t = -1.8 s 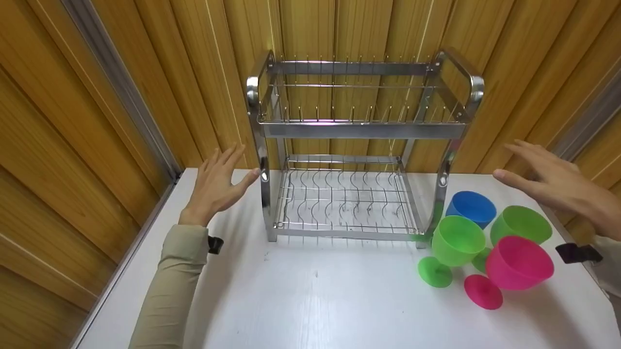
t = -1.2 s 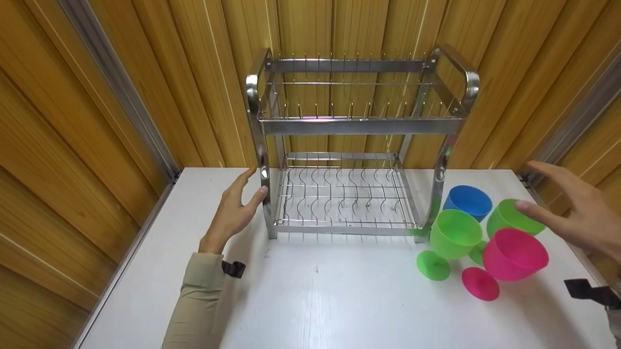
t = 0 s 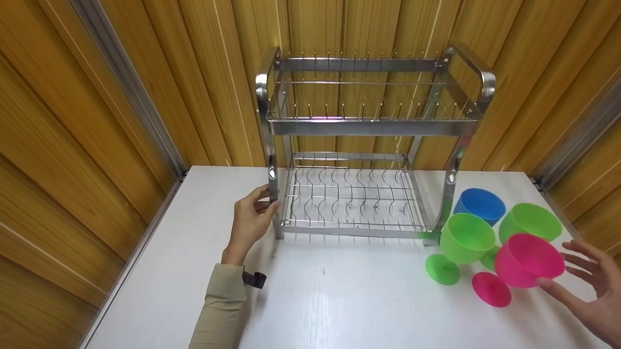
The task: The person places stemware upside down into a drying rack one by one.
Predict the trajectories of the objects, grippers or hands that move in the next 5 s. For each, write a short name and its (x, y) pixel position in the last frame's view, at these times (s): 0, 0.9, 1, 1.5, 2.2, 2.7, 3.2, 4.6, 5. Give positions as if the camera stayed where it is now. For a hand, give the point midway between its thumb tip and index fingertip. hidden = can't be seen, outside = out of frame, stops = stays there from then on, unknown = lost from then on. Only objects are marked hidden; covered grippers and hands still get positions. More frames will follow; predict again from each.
pink plastic goblet: (525, 266) (524, 266) (524, 266) (527, 266) (555, 255) (545, 234) (450, 217) (371, 229) (367, 229)
left hand: (282, 197) (282, 198) (282, 198) (281, 199) (280, 195) (281, 189) (319, 205) (357, 234) (354, 235)
right hand: (557, 258) (509, 277) (508, 277) (508, 277) (529, 269) (537, 241) (472, 231) (402, 231) (398, 232)

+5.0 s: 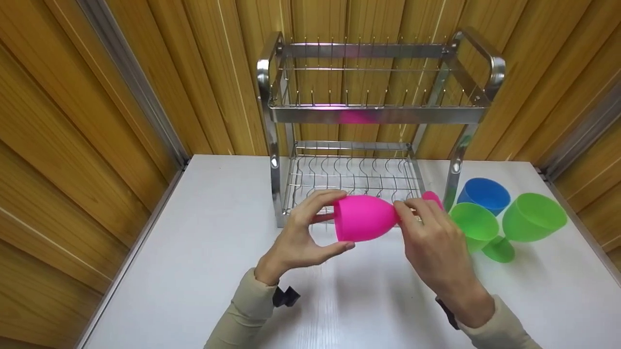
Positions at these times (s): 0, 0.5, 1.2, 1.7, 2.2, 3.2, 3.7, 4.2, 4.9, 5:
pink plastic goblet: (369, 218) (356, 203) (369, 211) (374, 216) (369, 214) (321, 177) (308, 167) (301, 165) stops
left hand: (355, 224) (341, 210) (349, 214) (355, 220) (347, 215) (281, 183) stops
right hand: (400, 221) (389, 224) (411, 210) (425, 209) (419, 201) (333, 158) (312, 148) stops

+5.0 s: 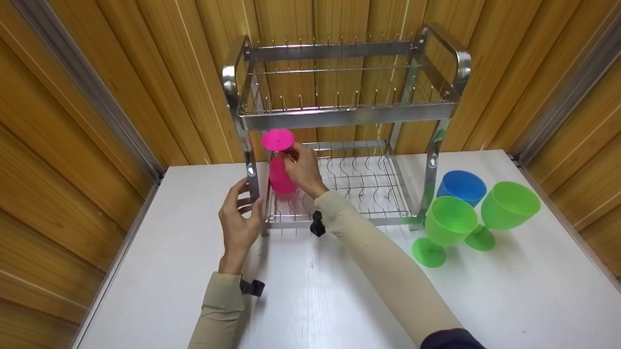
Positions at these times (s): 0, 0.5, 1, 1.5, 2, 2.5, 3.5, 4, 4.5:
right hand: (285, 154) (294, 156) (313, 169) (335, 201) (378, 240) (418, 265) (447, 243) (438, 240) (441, 240)

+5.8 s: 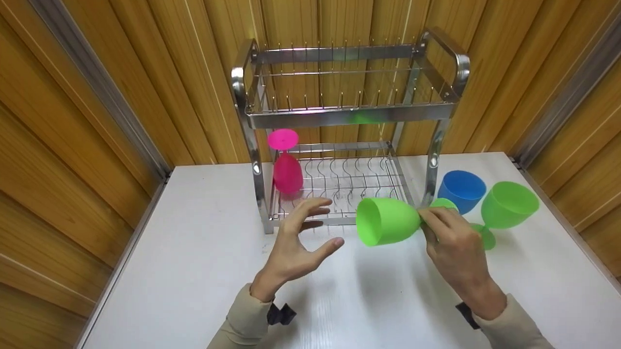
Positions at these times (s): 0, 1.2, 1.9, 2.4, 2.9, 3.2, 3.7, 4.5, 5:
green plastic goblet: (391, 221) (361, 225) (349, 209) (358, 215) (362, 219) (362, 219) (349, 198) (332, 174) (321, 170)
left hand: (342, 223) (349, 230) (330, 214) (336, 218) (342, 222) (341, 221) (302, 201) (263, 192) (266, 195)
right hand: (424, 222) (397, 221) (380, 221) (398, 206) (408, 207) (408, 204) (385, 178) (344, 152) (327, 150)

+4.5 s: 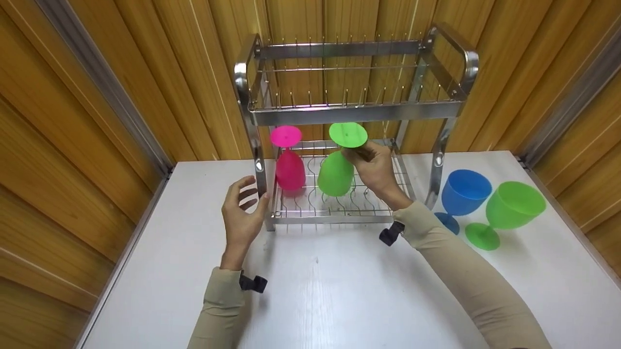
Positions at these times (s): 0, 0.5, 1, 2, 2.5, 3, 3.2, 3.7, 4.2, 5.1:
green plastic goblet: (336, 173) (324, 168) stops
right hand: (348, 150) (330, 147) (324, 146) (325, 149) (328, 151) (349, 174) (365, 191) (412, 223) (467, 242) (500, 233)

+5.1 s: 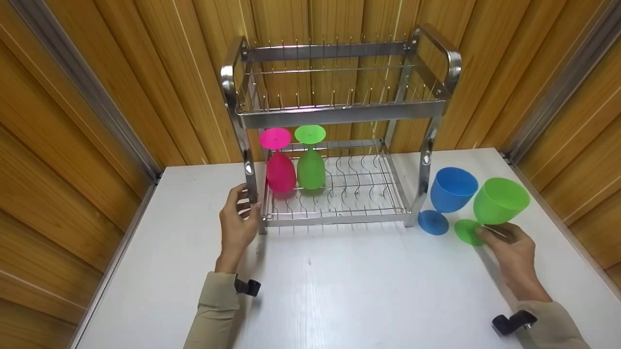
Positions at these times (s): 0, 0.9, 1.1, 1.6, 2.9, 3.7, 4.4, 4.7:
green plastic goblet: (499, 205) (502, 204) (509, 204) (513, 207) (394, 214) (357, 222) (344, 222) (339, 213)
left hand: (261, 197) (260, 197) (260, 197) (259, 196) (319, 216) (337, 226) (334, 225) (326, 218)
right hand: (488, 228) (484, 222) (489, 223) (499, 228) (425, 220) (389, 219) (375, 222) (369, 227)

